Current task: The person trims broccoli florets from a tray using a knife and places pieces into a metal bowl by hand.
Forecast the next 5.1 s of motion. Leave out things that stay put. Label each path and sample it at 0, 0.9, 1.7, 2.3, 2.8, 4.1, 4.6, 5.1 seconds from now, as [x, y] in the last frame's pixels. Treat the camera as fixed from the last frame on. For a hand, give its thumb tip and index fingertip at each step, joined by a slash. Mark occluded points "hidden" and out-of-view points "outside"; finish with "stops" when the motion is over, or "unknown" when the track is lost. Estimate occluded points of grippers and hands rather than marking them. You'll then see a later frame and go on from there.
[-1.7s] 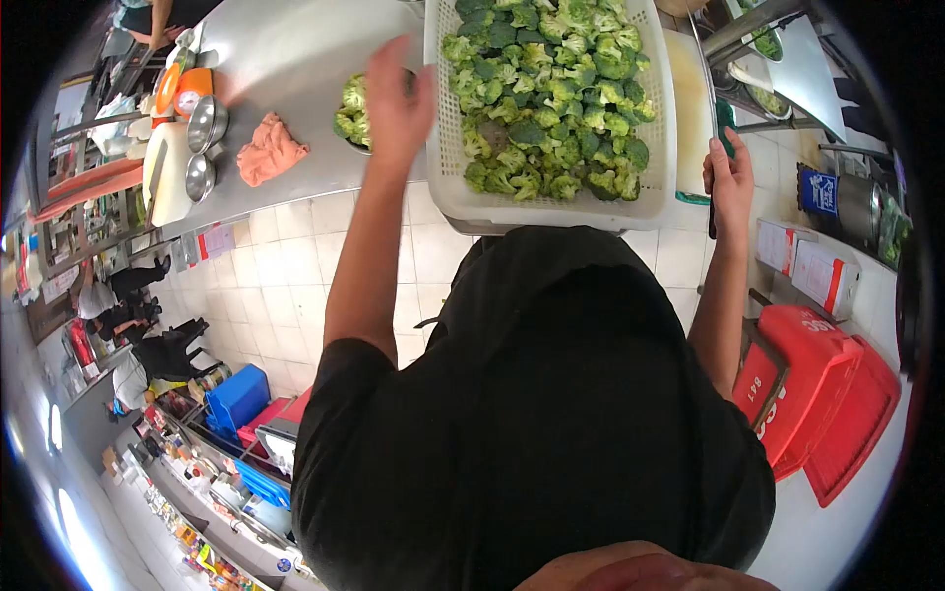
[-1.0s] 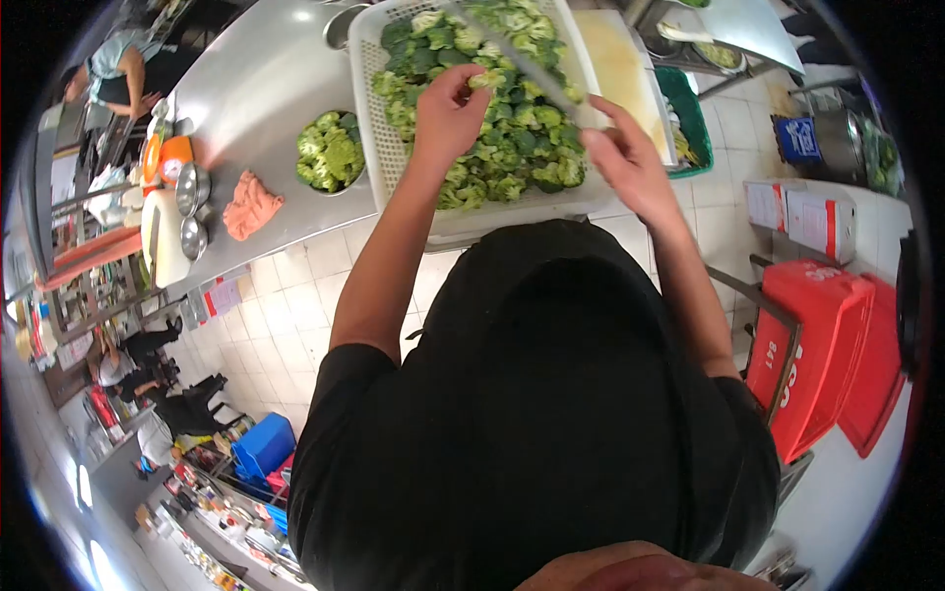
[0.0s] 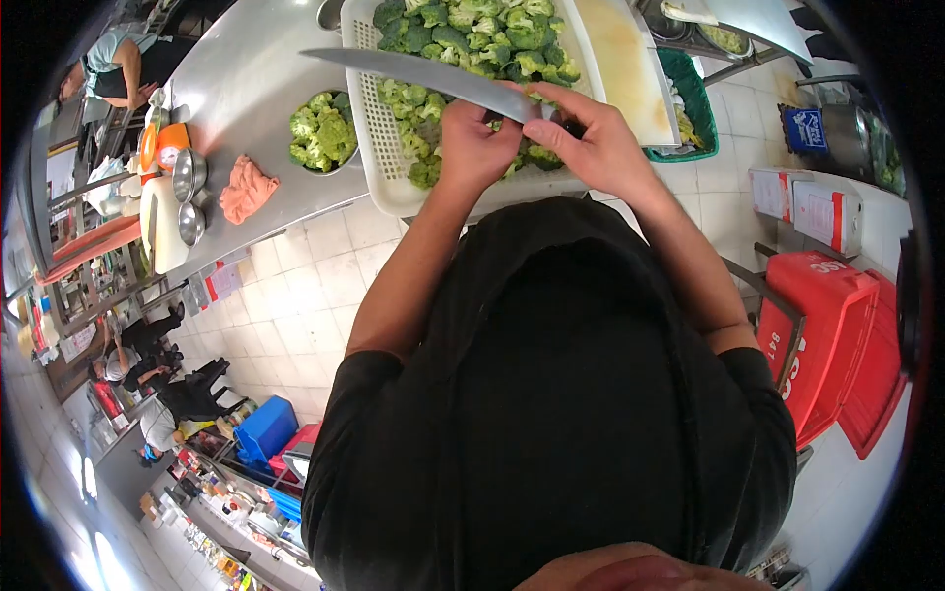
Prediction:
large kitchen knife: [461, 84] [520, 65] [693, 50] [652, 57] [630, 75] [447, 94] [437, 104] [436, 86]
broccoli floret: [496, 118] [519, 95] [296, 145] [295, 148] [295, 148] hidden hidden hidden
broccoli floret: hidden hidden hidden hidden [423, 134] [503, 126] [508, 98] [506, 91]
left hand: [517, 108]/[521, 95] [513, 95]/[512, 82] [298, 148]/[286, 138] [407, 157]/[416, 141] [406, 157]/[415, 145] [492, 107]/[489, 92] [498, 112]/[492, 95] [491, 105]/[490, 95]
right hand: [527, 131]/[532, 94] [524, 68]/[522, 73] [700, 88]/[718, 86] [657, 76]/[666, 67] [636, 97]/[641, 84] [519, 141]/[526, 84] [502, 147]/[518, 93] [488, 124]/[508, 93]

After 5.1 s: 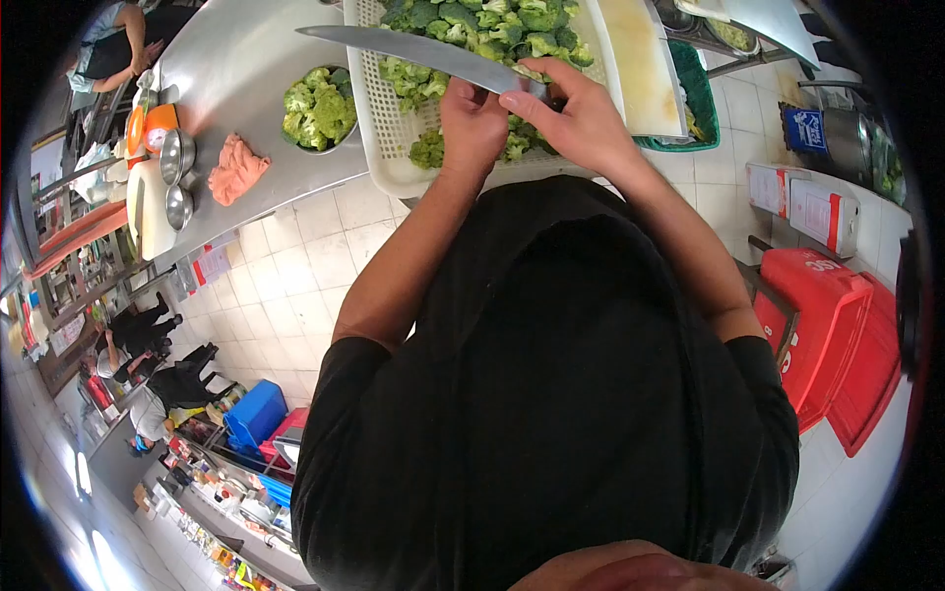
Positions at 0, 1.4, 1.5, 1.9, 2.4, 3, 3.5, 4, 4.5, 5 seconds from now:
large kitchen knife: [450, 61] [718, 30] [717, 36] [710, 57] [719, 63] [668, 50] [480, 48] [426, 80] [427, 82] [498, 33]
broccoli floret: [523, 71] [411, 83] [362, 88] [293, 107] stops
pale green broccoli floret: hidden hidden hidden hidden hidden [433, 76] [470, 66] [501, 75] [500, 78] [511, 86]
left hand: [505, 84]/[504, 73] [403, 94]/[398, 69] [358, 102]/[348, 82] [294, 117]/[284, 104] [329, 93]/[316, 76] [423, 99]/[435, 84] [456, 65]/[452, 50] [487, 88]/[485, 64] [494, 89]/[491, 71] [497, 87]/[501, 72]
right hand: [506, 103]/[526, 72] [728, 64]/[732, 75] [731, 75]/[733, 81] [715, 86]/[722, 86] [722, 97]/[727, 96] [678, 82]/[673, 70] [534, 96]/[529, 66] [503, 128]/[513, 70] [502, 124]/[514, 80] [528, 67]/[539, 54]

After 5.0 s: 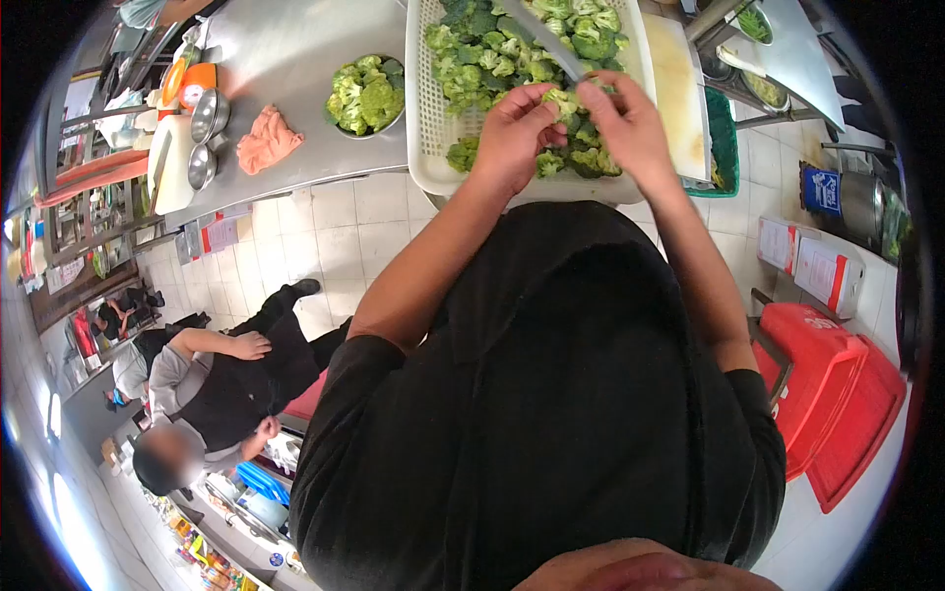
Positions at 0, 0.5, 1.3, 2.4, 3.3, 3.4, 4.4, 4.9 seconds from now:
large kitchen knife: [558, 53] [749, 82] [700, 87] [528, 76] [484, 94] [489, 88] [706, 131] [679, 77]
pale green broccoli floret: [561, 105] [474, 111] [493, 102] [514, 122] [535, 142] [537, 143] [396, 99] [398, 100]
left hand: [548, 104]/[553, 91] [481, 84]/[484, 89] [507, 109]/[490, 94] [519, 93]/[525, 85] [537, 105]/[546, 101] [541, 107]/[549, 103] [396, 110]/[387, 95] [402, 114]/[392, 96]
right hand: [582, 90]/[591, 80] [749, 108]/[777, 107] [706, 115]/[721, 100] [590, 139]/[594, 95] [545, 144]/[564, 100] [547, 136]/[561, 101] [694, 119]/[717, 121] [662, 112]/[677, 104]

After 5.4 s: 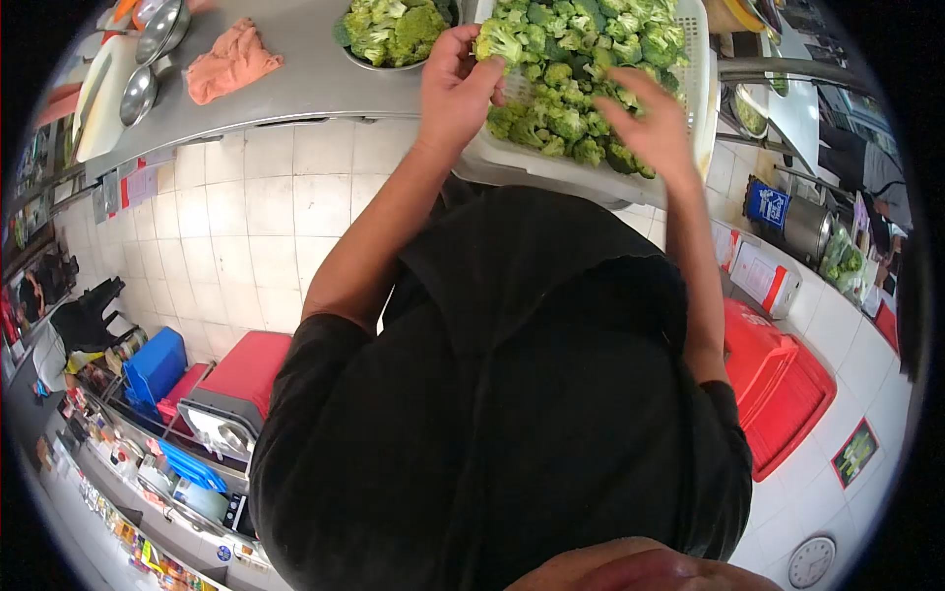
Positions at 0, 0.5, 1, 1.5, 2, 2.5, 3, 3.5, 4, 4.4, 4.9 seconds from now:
pale green broccoli floret: [499, 41] [529, 66] [532, 68] [532, 72] [527, 69] [524, 70] [506, 63] stops
handful of broccoli florets: [555, 115] [565, 101] [599, 112] [583, 100] [556, 109] [655, 4] hidden hidden hidden hidden hidden
handful of broccoli florets: hidden hidden hidden hidden hidden [548, 106] [532, 94] [525, 93] [527, 95] [561, 69] [600, 1]
left hand: [500, 60]/[489, 34] [525, 82]/[518, 51] [525, 83]/[521, 51] [528, 88]/[525, 56] [521, 85]/[518, 52] [517, 88]/[514, 55] [502, 81]/[494, 47] [502, 80]/[493, 46] [507, 85]/[499, 52] stops
right hand: [604, 101]/[611, 71] [569, 135]/[540, 122] [611, 131]/[623, 79] [575, 123]/[605, 61] [545, 127]/[556, 84] outside [516, 134]/[526, 65] [513, 133]/[519, 74] [523, 128]/[520, 78] [543, 88]/[557, 56] [638, 95]/[658, 75]

